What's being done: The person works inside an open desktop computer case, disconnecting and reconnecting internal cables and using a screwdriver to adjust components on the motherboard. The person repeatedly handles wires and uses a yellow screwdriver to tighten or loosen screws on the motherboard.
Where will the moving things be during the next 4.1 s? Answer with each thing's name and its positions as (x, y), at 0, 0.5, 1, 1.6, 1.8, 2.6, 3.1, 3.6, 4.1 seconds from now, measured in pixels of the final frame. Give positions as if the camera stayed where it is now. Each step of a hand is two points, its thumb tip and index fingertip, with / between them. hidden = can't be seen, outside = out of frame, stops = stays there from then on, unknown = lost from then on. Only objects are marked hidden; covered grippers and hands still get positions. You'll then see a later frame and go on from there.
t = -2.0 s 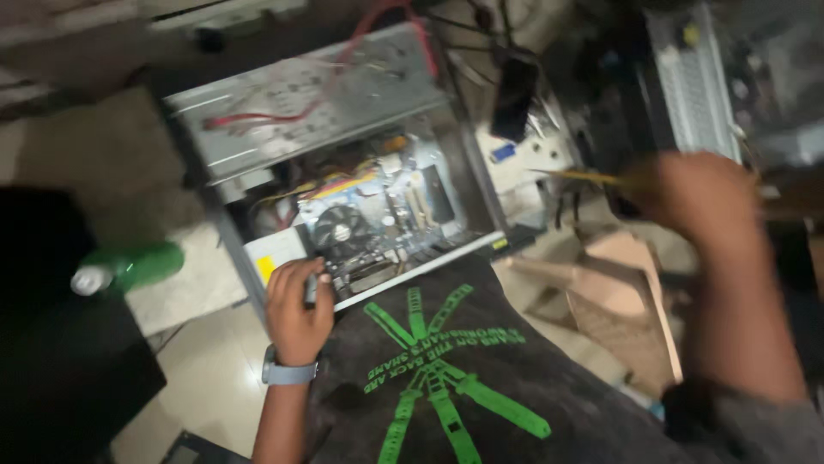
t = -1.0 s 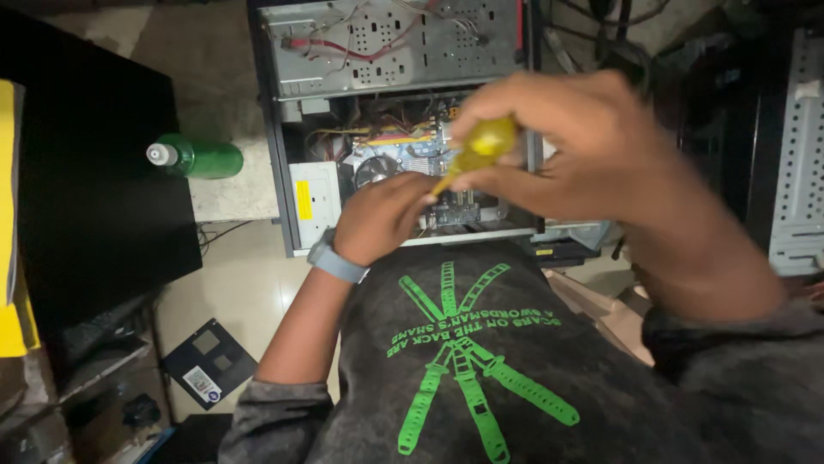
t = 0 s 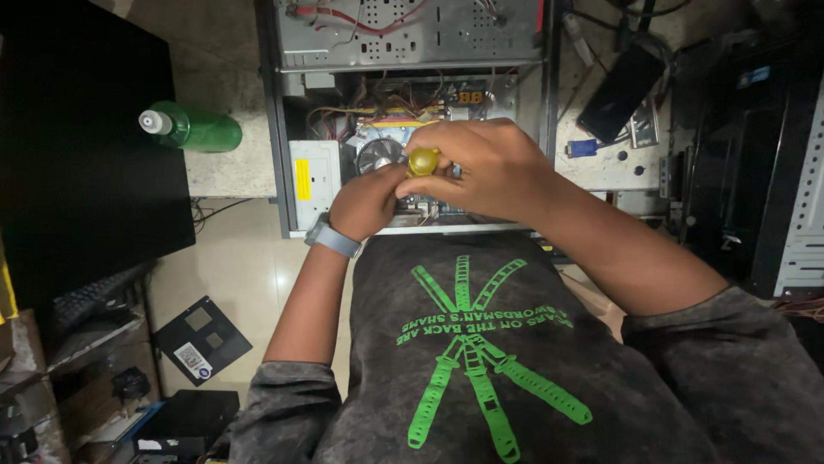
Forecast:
yellow screwdriver: (422, 162) (423, 176) (420, 197) (398, 202) (399, 197) (433, 194) (438, 201) (442, 209) (447, 216)
left hand: (395, 192)/(411, 171) (396, 195)/(410, 176) (407, 201)/(416, 184) (399, 192)/(396, 183) (404, 196)/(397, 181) (413, 189)/(410, 181) (416, 206)/(421, 196) (424, 219)/(433, 202) (427, 203)/(425, 195)
right hand: (404, 194)/(415, 149) (400, 208)/(418, 166) (401, 222)/(419, 193) (397, 221)/(377, 202) (380, 224)/(389, 212) (400, 192)/(412, 205) (398, 212)/(441, 208) (420, 258)/(457, 252) (426, 217)/(427, 224)

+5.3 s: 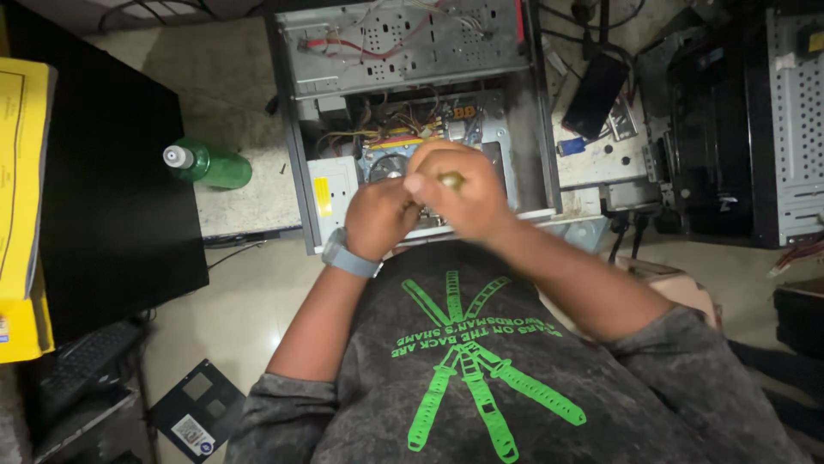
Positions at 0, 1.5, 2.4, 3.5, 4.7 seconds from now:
right hand: (406, 181)/(428, 193) (426, 161)/(431, 185) (433, 202)/(431, 180) (439, 203)/(467, 203) (419, 203)/(438, 216)

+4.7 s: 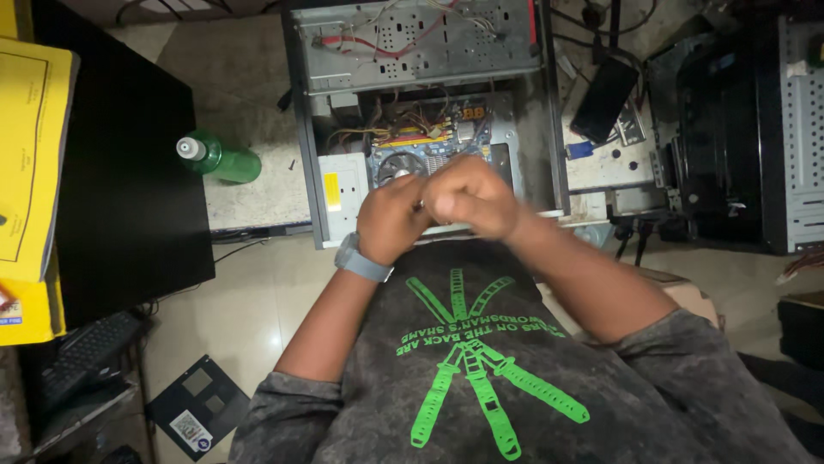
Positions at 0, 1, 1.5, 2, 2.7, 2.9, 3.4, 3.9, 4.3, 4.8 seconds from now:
yellow screwdriver: hidden hidden hidden (480, 223) (443, 226) (445, 261) (468, 208) (487, 82) (467, 103) (463, 111)
left hand: (436, 207)/(433, 190) (427, 210)/(435, 202) (436, 212)/(435, 195) (433, 218)/(442, 204) (437, 228)/(433, 208) (437, 236)/(438, 210) (434, 215)/(436, 191) (443, 146)/(437, 134) (447, 157)/(447, 145) (442, 161)/(441, 149)
right hand: (433, 206)/(449, 220) (425, 190)/(455, 208) (451, 212)/(475, 222) (452, 239)/(455, 232) (439, 239)/(434, 239) (447, 304)/(464, 271) (436, 237)/(438, 220) (497, 97)/(466, 105) (471, 118)/(450, 122) (464, 124)/(448, 126)

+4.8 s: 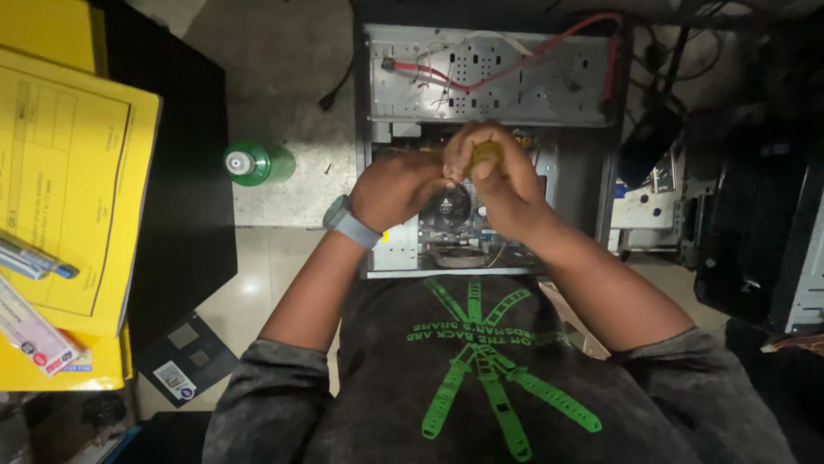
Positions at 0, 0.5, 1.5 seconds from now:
yellow screwdriver: (483, 157) (484, 162) (490, 192)
right hand: (481, 175)/(463, 165) (480, 179)/(468, 165) (481, 193)/(485, 202)

